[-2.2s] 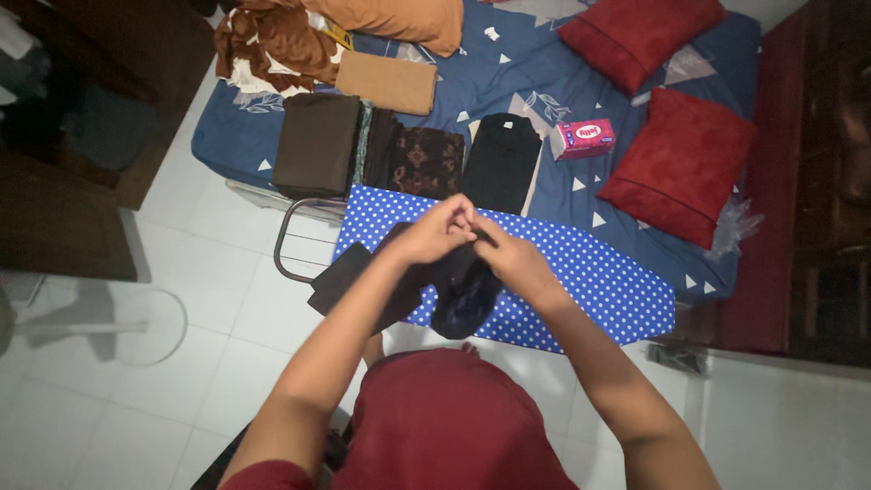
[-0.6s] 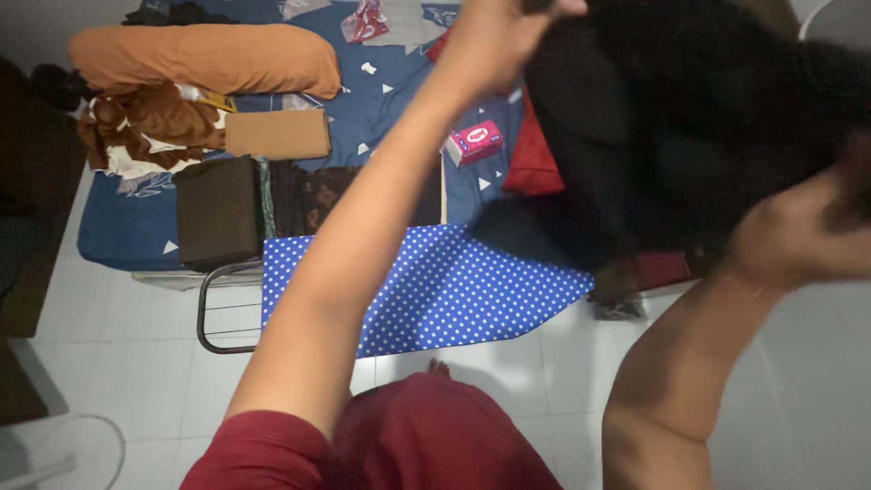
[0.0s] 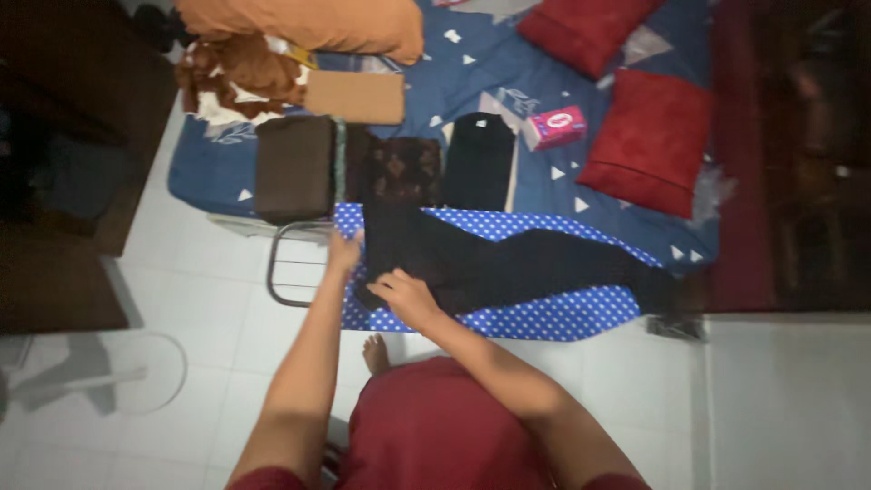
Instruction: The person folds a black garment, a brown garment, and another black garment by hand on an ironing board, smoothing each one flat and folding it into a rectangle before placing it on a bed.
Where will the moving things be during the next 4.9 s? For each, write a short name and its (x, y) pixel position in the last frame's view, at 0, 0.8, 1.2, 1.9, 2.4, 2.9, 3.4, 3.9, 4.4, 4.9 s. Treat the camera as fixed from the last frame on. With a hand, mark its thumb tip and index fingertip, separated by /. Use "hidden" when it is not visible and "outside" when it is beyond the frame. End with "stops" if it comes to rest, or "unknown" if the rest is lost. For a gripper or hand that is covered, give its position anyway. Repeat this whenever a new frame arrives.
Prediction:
black trousers: (504, 268) (481, 267) (482, 267) (482, 289) (298, 270) (405, 215) (456, 269) (462, 263) (469, 276) (499, 265)
left hand: (364, 224)/(345, 216) (355, 286)/(346, 276) (364, 296)/(348, 288) (338, 277)/(311, 242) (128, 200)/(112, 181) (388, 17)/outside (542, 258)/(548, 236) (453, 293)/(436, 261) (454, 286)/(433, 253) (375, 283)/(347, 266)
right hand: (388, 299)/(371, 288) (383, 318)/(380, 294) (398, 327)/(386, 289) (377, 282)/(339, 257) (280, 289)/(258, 241) (499, 274)/(504, 247) (574, 311)/(575, 310) (578, 279)/(614, 278) (578, 258)/(599, 253) (542, 268)/(555, 250)

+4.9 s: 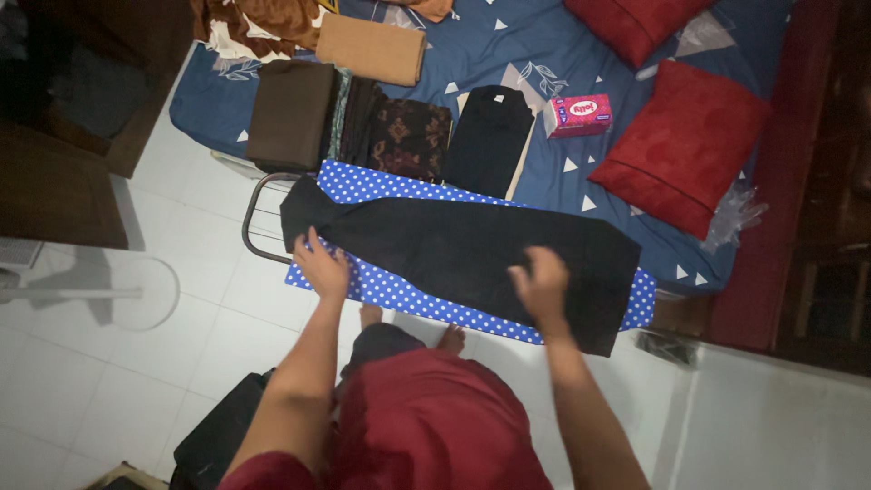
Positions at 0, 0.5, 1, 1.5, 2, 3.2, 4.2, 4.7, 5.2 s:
black trousers: (470, 256) (459, 250) (437, 236) (422, 245) (406, 238) (412, 245) (413, 244) (411, 243) (440, 250)
left hand: (340, 250)/(312, 229) (298, 229)/(295, 202) (273, 195)/(290, 192) (259, 195)/(269, 176) (265, 226)/(246, 224) (240, 236)/(239, 241) (227, 226)/(229, 231) (226, 237)/(216, 240) (372, 280)/(377, 249)
right hand: (514, 269)/(531, 251) (396, 278)/(400, 260) (412, 277)/(410, 265) (381, 282)/(385, 265) (328, 256)/(331, 244) (326, 277)/(328, 263) (346, 278)/(353, 266) (411, 264)/(426, 268) (567, 294)/(553, 322)

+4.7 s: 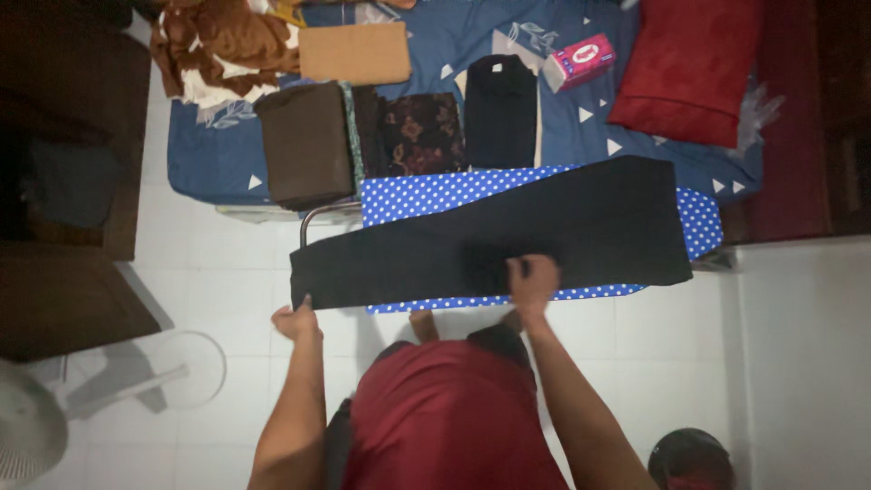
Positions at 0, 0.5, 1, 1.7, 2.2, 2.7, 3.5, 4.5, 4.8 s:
black trousers: (504, 241) (532, 240) (555, 248) (570, 260) (565, 260) (566, 262) (557, 264) (573, 230) (567, 229)
left hand: (309, 291)/(299, 297) (479, 289)/(476, 257) (526, 300)/(526, 289) (521, 312)/(515, 297) (503, 308)/(506, 299) (497, 315)/(497, 307) (497, 246)/(486, 225) (511, 254)/(494, 219) (428, 255)/(384, 267)
right hand: (513, 262)/(528, 261) (668, 246)/(653, 277) (702, 243)/(696, 253) (601, 309)/(605, 293) (600, 304)/(601, 304) (595, 314)/(599, 306) (592, 229)/(590, 201) (581, 254)/(590, 218) (557, 273)/(570, 233)

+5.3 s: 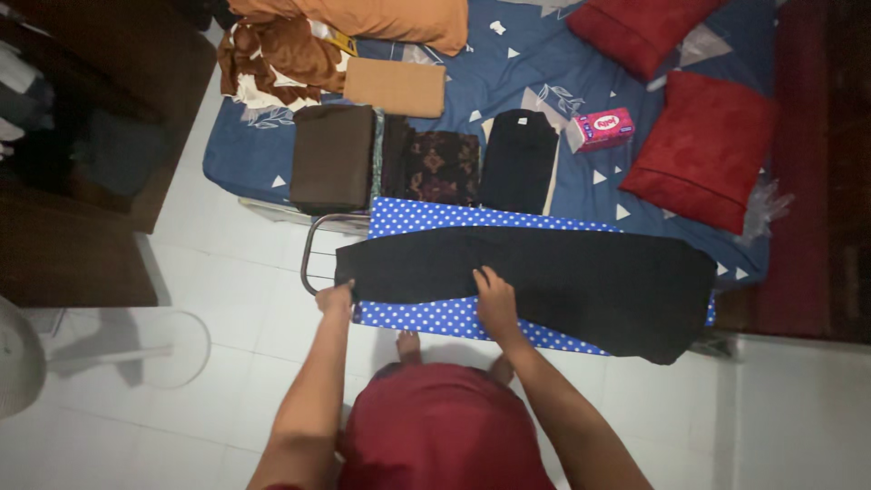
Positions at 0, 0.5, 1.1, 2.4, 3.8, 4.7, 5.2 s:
black trousers: (524, 275) (502, 273) (494, 268) (530, 275) (539, 284) stops
left hand: (353, 272)/(332, 285) (323, 261)/(314, 243) (319, 251)/(307, 248) (404, 260)/(390, 247) (515, 306)/(507, 277) (451, 269)/(443, 268) (482, 262)/(473, 241)
right hand: (482, 292)/(476, 270) (442, 306)/(435, 279) (421, 310)/(433, 276) (459, 258)/(460, 238) (522, 269)/(533, 256) (501, 286)/(521, 265) (482, 263)/(476, 251)

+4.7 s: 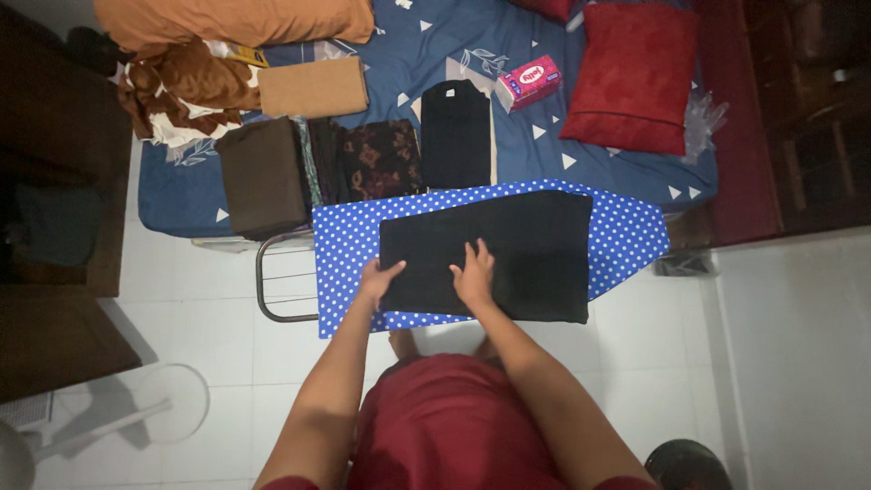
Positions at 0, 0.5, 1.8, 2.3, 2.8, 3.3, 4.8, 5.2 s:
black trousers: (490, 259) (477, 259) (463, 264) (458, 259) (452, 256) (449, 257) (247, 290) (146, 211)
left hand: (400, 262)/(394, 263) (417, 251)/(405, 232) (428, 248)/(417, 228) (411, 222)/(411, 216) (411, 211)/(404, 205) (420, 264)/(397, 259) (200, 296)/(209, 287) (104, 230)/(99, 221)
right hand: (451, 267)/(466, 242) (423, 251)/(419, 240) (482, 269)/(505, 249) (428, 318)/(422, 313) (415, 321)/(415, 316) (484, 256)/(513, 250) (274, 261)/(278, 238) (172, 197)/(182, 163)

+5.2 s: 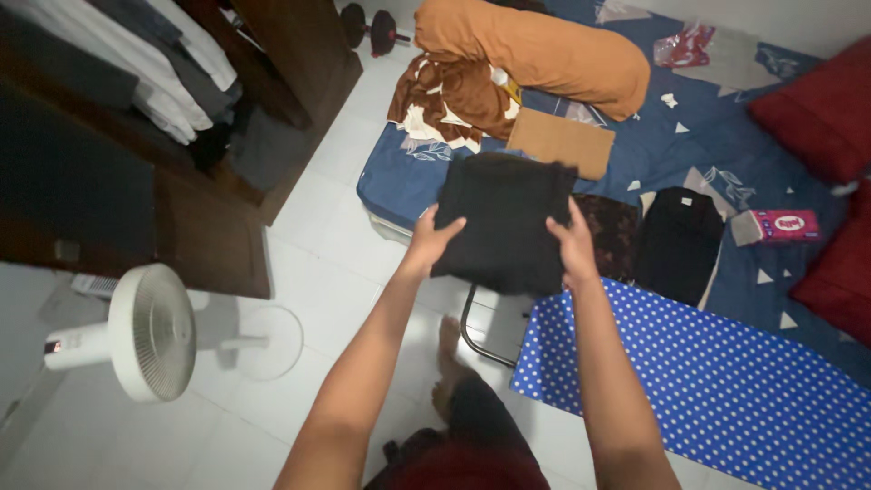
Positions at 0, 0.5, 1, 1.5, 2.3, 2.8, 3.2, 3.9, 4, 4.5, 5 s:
black trousers: (504, 222) (500, 191) (494, 175) (492, 173) (510, 168) (523, 185) (502, 189) (498, 194) (501, 196) (503, 186) (502, 179)
stack of folded clothes with dark brown top: hidden hidden hidden hidden hidden hidden hidden (508, 237) (510, 239) (515, 228) (515, 220)
left hand: (462, 222)/(446, 209) (487, 230)/(475, 200) (488, 244)/(494, 218) (461, 172)/(446, 170) (493, 198)/(512, 175) (520, 182)/(524, 174) (504, 167)/(523, 148) (511, 173)/(519, 159) (512, 176)/(518, 157) (514, 165)/(522, 161) (508, 156)/(517, 152)
right hand: (546, 225)/(560, 197) (524, 228)/(542, 211) (512, 205)/(532, 199) (523, 199)/(528, 202) (494, 212)/(508, 229) (522, 253)/(523, 246) (491, 224)/(507, 246) (497, 219)/(501, 242) (498, 220)/(500, 244) (505, 208)/(504, 226) (499, 205)/(508, 223)

